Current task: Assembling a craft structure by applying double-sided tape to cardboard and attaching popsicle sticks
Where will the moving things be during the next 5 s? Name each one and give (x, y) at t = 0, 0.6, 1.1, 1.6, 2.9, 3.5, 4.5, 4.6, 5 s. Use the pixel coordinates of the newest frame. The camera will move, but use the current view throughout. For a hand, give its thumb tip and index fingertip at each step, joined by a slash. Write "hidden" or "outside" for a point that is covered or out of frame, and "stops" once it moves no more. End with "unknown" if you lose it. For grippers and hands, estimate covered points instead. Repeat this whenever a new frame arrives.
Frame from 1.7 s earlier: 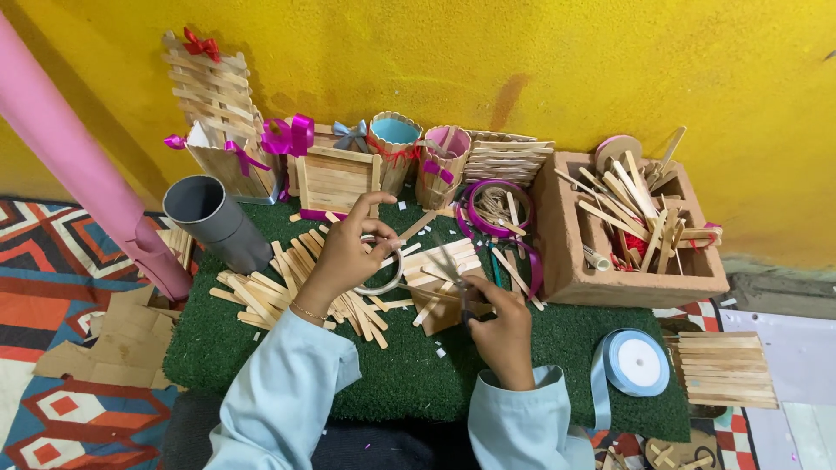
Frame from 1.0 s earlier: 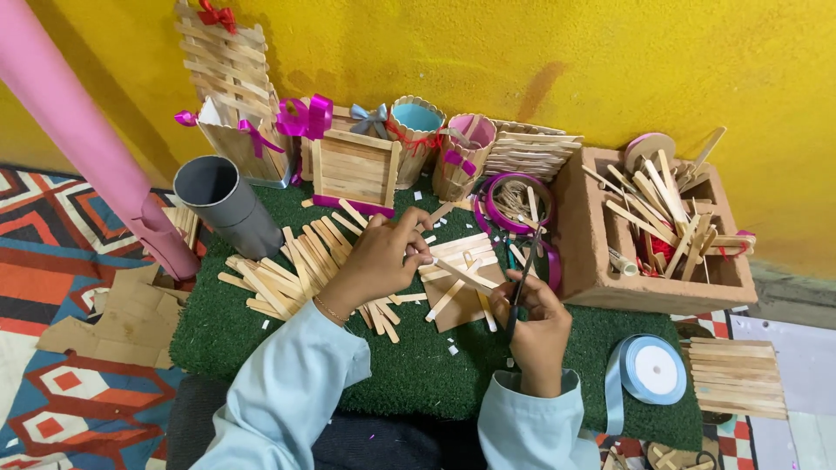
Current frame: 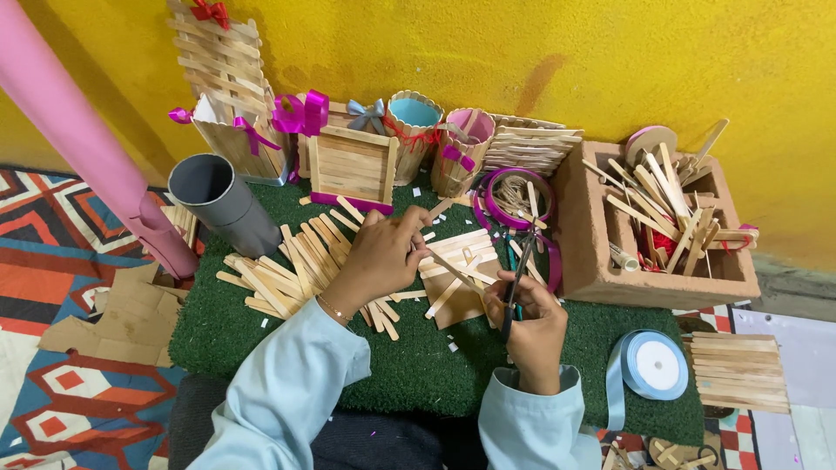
white double-sided tape roll: hidden hidden hidden (390, 258) (420, 247) (414, 254) (395, 226) (399, 226) (405, 215)
black-handled scissors: (516, 281) (513, 284) (514, 286) (539, 275) (496, 287) (443, 294) (461, 232) (459, 229) (444, 236)
popsicle stick with taped ends: (455, 272) (454, 273) (456, 278) (441, 290) stops
left hand: (424, 254)/(431, 224) (423, 252)/(431, 239) (424, 257)/(427, 246) (426, 225)/(428, 231) (415, 276)/(409, 266) (425, 285)/(415, 275) (389, 215)/(387, 213) (398, 204)/(398, 200) (415, 198)/(418, 198)
right hand: (484, 299)/(502, 272) (480, 301)/(497, 275) (479, 304)/(495, 280) (495, 293)/(515, 273) (468, 297)/(483, 264) (430, 313)/(439, 287) (445, 255)/(461, 207) (444, 256)/(455, 211) (427, 259)/(437, 237)

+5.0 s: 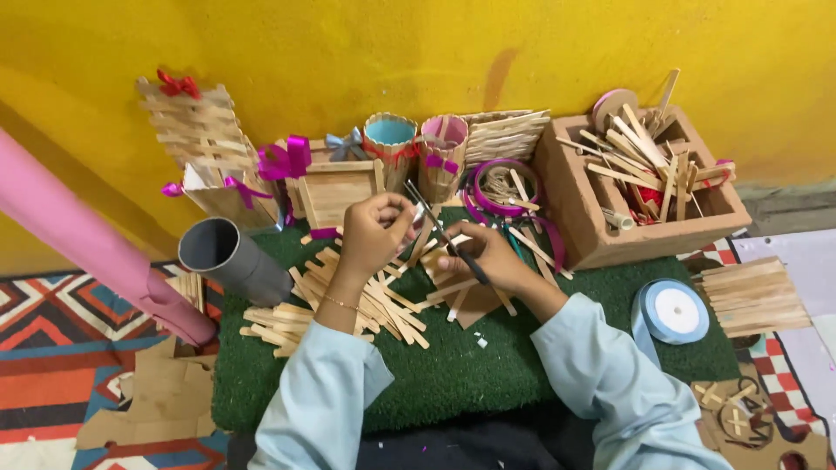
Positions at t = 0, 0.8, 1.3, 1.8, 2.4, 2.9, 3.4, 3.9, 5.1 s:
white double-sided tape roll: (406, 227) (402, 243) (402, 243) (403, 243) (403, 242) (404, 242) (409, 232) (409, 232) (399, 246)
black-handled scissors: (447, 238) (442, 244) (443, 244) (442, 246) (441, 246) (439, 245) (450, 236) (460, 218) (450, 228)
right hand: (436, 264)/(440, 241) (434, 273)/(438, 252) (436, 275)/(441, 254) (437, 276)/(441, 256) (436, 279)/(440, 256) (435, 277)/(440, 253) (455, 263)/(456, 228) (461, 246)/(468, 211) (461, 249)/(456, 217)

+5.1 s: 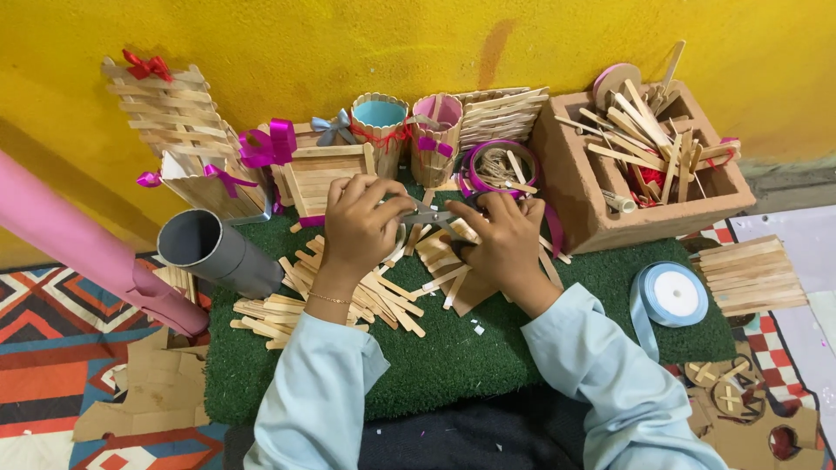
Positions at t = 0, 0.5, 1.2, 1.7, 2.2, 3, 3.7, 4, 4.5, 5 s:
white double-sided tape roll: (391, 238) (369, 233) stops
black-handled scissors: (444, 217) (490, 220) (470, 253) (512, 180) (513, 182) (514, 183) (513, 187) (514, 187) (524, 180) (511, 176)
popsicle stick with taped ends: hidden (467, 257) (464, 257) (474, 196) (475, 199) (475, 200) (476, 202) (476, 203) (485, 193) (455, 243)
left hand: (398, 200)/(411, 209) (386, 192)/(386, 195) (378, 194)/(371, 184) (444, 230)/(447, 221) (439, 226)/(424, 211) (436, 226)/(420, 215) (435, 226)/(419, 218) (438, 225)/(419, 222) (440, 225)/(445, 223) (416, 238)/(423, 242)
right hand: (456, 239)/(450, 205) (484, 248)/(475, 214) (467, 261)/(445, 235) (470, 204)/(491, 181) (471, 204)/(491, 186) (474, 206)/(492, 188) (474, 211)/(492, 195) (471, 209)/(491, 194) (480, 199)/(500, 181) (472, 196)/(490, 175)

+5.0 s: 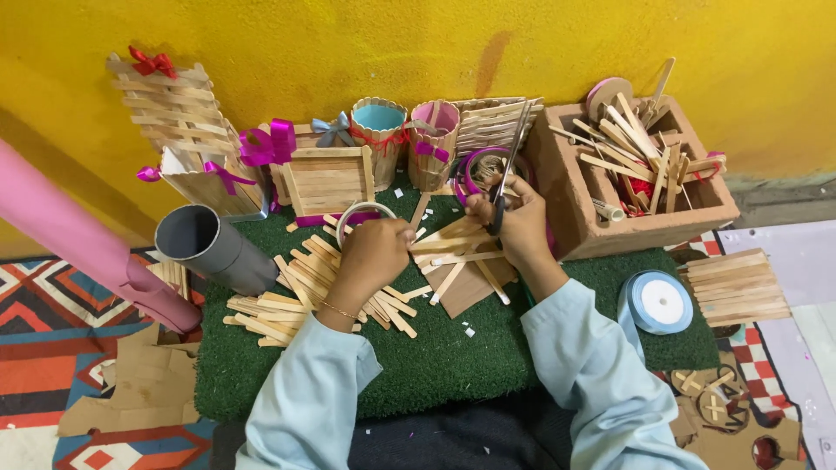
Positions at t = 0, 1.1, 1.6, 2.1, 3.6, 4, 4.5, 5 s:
black-handled scissors: (504, 181) (475, 186) (471, 183) (490, 181) (472, 223) stops
cardboard square with attached popsicle sticks: (462, 266) (462, 266) (462, 266) (462, 266) (462, 266) (462, 266) (459, 267) (468, 197)
popsicle stick with taped ends: (468, 257) (468, 257) (468, 257) (468, 257) (445, 304) (423, 330) stops
popsicle stick with taped ends: (448, 243) (448, 243) (448, 243) (448, 243) (413, 200) (413, 210) (407, 203) (385, 187)
popsicle stick with taped ends: (489, 274) (489, 274) (489, 274) (489, 274) (489, 274) (449, 308) (420, 299) (420, 299)
right hand: (466, 200)/(484, 180) (465, 192)/(483, 176) (465, 195)/(482, 176) (497, 208)/(504, 177) (466, 309)/(450, 298) (450, 289)/(434, 272) (467, 259)/(442, 228) (514, 183)/(517, 164)

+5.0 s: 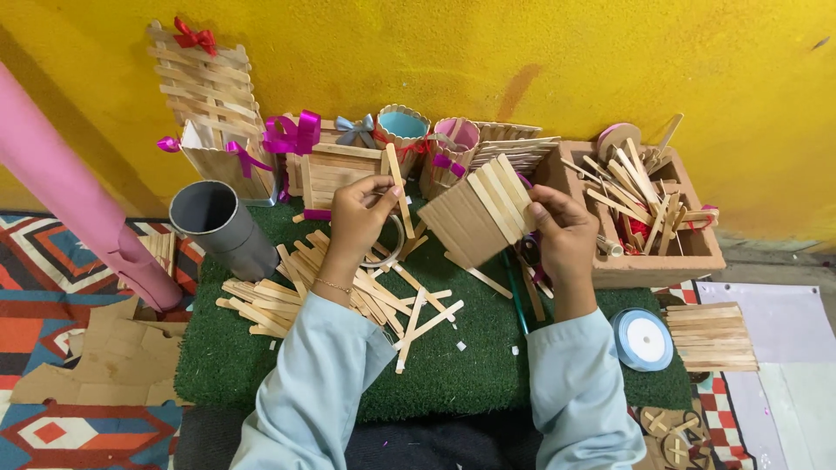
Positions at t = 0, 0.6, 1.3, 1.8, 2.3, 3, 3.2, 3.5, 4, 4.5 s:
cardboard square with attached popsicle sticks: (481, 211) (439, 277) stops
popsicle stick with taped ends: (400, 191) (442, 235) (476, 284) (474, 280) (473, 279) (477, 240) (465, 246) stops
left hand: (400, 189)/(398, 182) (439, 236)/(440, 227) (442, 251)/(446, 235) (437, 254)/(441, 237) (434, 254)/(440, 237) (466, 246)/(466, 227) (467, 249)/(473, 231) (462, 245)/(474, 230) (456, 247)/(473, 232) (459, 251)/(475, 239)
right hand: (524, 205)/(530, 188) (461, 229)/(458, 218) (478, 261)/(475, 238) (472, 262)/(474, 253) (474, 261)/(475, 254) (483, 225)/(499, 201) (468, 230)/(480, 208) (479, 218)/(481, 207) (472, 228)/(479, 214) (482, 227)/(482, 218)

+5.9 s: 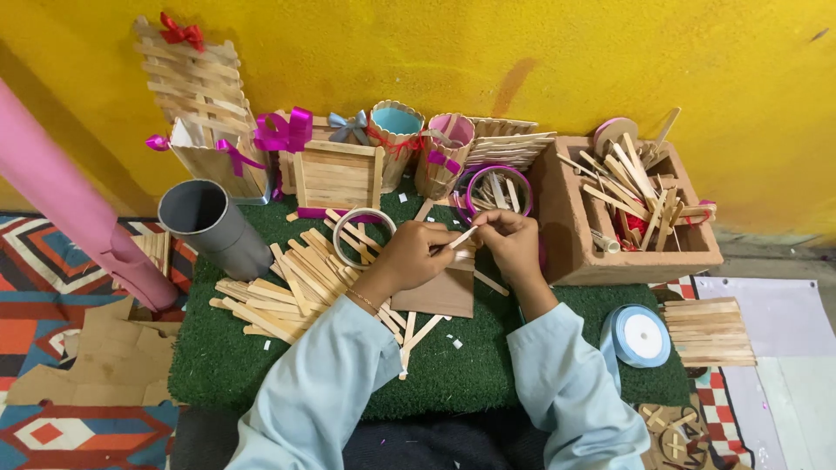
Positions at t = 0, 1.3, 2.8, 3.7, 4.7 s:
popsicle stick with taped ends: (458, 240) (453, 242) (452, 236) (444, 240) (442, 266)
left hand: (448, 248)/(469, 238) (447, 253)/(464, 244) (444, 243)/(463, 236) (440, 243)/(449, 239) (441, 280)/(447, 256)
right hand: (476, 228)/(473, 220) (463, 238)/(464, 227) (471, 227)/(461, 215) (476, 212)/(481, 210) (464, 265)/(459, 258)

